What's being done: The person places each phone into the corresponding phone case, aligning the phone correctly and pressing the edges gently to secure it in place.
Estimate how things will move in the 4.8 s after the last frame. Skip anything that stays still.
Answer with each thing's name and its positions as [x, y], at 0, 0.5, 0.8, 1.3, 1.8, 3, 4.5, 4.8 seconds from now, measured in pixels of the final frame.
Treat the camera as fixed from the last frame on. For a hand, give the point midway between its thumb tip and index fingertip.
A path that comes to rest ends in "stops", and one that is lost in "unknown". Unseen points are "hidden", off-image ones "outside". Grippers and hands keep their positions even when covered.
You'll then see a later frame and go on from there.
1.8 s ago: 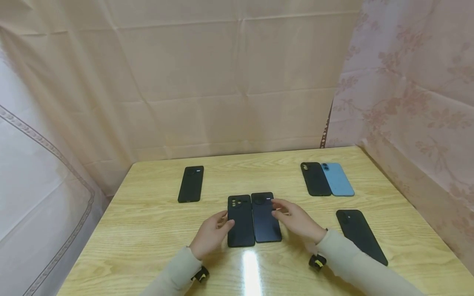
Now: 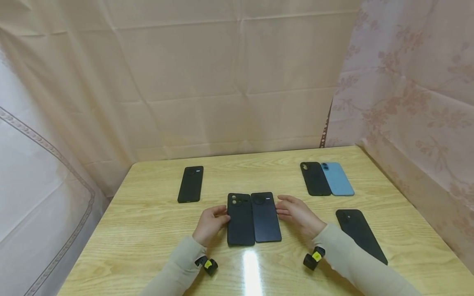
black phone case: [240, 219] [240, 218] [240, 218] [240, 218] [239, 219] [239, 217] [234, 195] [231, 188]
dark blue phone with round camera: [266, 216] [265, 216] [265, 216] [265, 216] [264, 215] [264, 214] [263, 191] [263, 187]
left hand: [229, 212] [231, 214] [231, 214] [231, 214] [230, 214] [231, 211] [222, 189] [219, 183]
right hand: [279, 200] [279, 200] [280, 199] [280, 199] [279, 199] [269, 206] [270, 182] [271, 177]

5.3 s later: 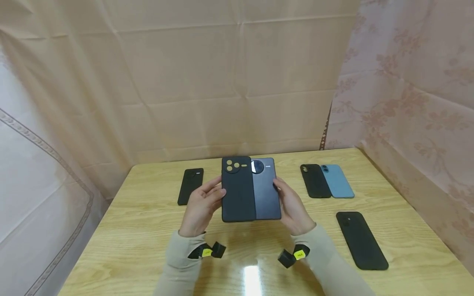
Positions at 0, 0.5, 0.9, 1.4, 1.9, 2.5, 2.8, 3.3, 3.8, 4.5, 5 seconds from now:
black phone case: [238, 188] [244, 188] [251, 190] [253, 191] [254, 191] [254, 191] [254, 192] [251, 195] [250, 197] [251, 198] [254, 195]
left hand: [225, 183] [231, 183] [238, 185] [240, 186] [240, 186] [241, 186] [238, 183] [235, 174] [234, 169] [235, 170] [238, 178]
right hand: [273, 177] [269, 179] [263, 180] [259, 182] [260, 182] [261, 182] [260, 182] [257, 185] [255, 187] [255, 187] [259, 184]

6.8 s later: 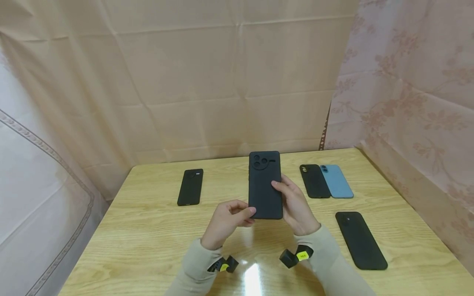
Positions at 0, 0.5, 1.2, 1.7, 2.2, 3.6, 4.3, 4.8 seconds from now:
black phone case: [265, 184] [264, 186] [264, 184] [261, 182] [253, 181] [250, 191] [256, 180] [256, 180]
left hand: [256, 210] [255, 211] [259, 208] [253, 203] [236, 191] [226, 187] [230, 190] [231, 194]

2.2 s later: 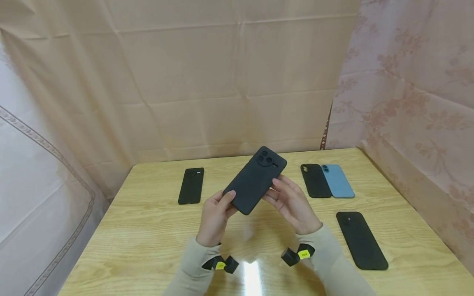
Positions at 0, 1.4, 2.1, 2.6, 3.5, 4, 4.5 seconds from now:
black phone case: [255, 180] [251, 190] [257, 179] stops
left hand: [238, 190] [227, 186] [231, 189] stops
right hand: [269, 174] [271, 180] [279, 173] unknown

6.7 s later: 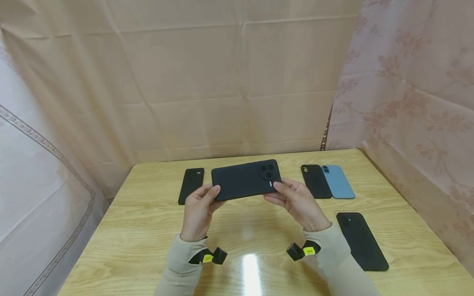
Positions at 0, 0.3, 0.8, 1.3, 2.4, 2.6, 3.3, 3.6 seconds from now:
black phone case: [247, 180] [247, 180] [248, 178] [252, 177] [254, 194] [253, 196] [253, 189] [249, 184]
left hand: [221, 186] [222, 185] [224, 185] [229, 188] [238, 194] stops
right hand: [271, 185] [271, 180] [262, 181] [265, 179] [267, 186] [265, 186] [266, 183] [261, 188]

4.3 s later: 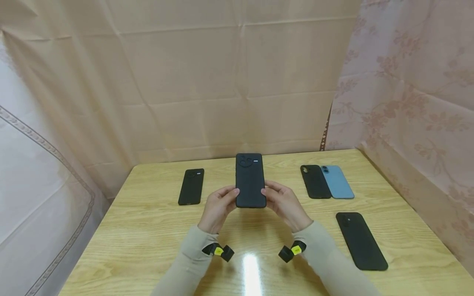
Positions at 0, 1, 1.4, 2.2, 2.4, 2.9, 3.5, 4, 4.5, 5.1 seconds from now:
left hand: [241, 189] [240, 188] [241, 189] [242, 190] [242, 190] [242, 190] [242, 190] [243, 189] [243, 188] [248, 184]
right hand: [262, 185] [261, 183] [263, 184] [263, 189] [263, 189] [264, 189] [265, 187] [263, 186] [264, 185] [276, 180]

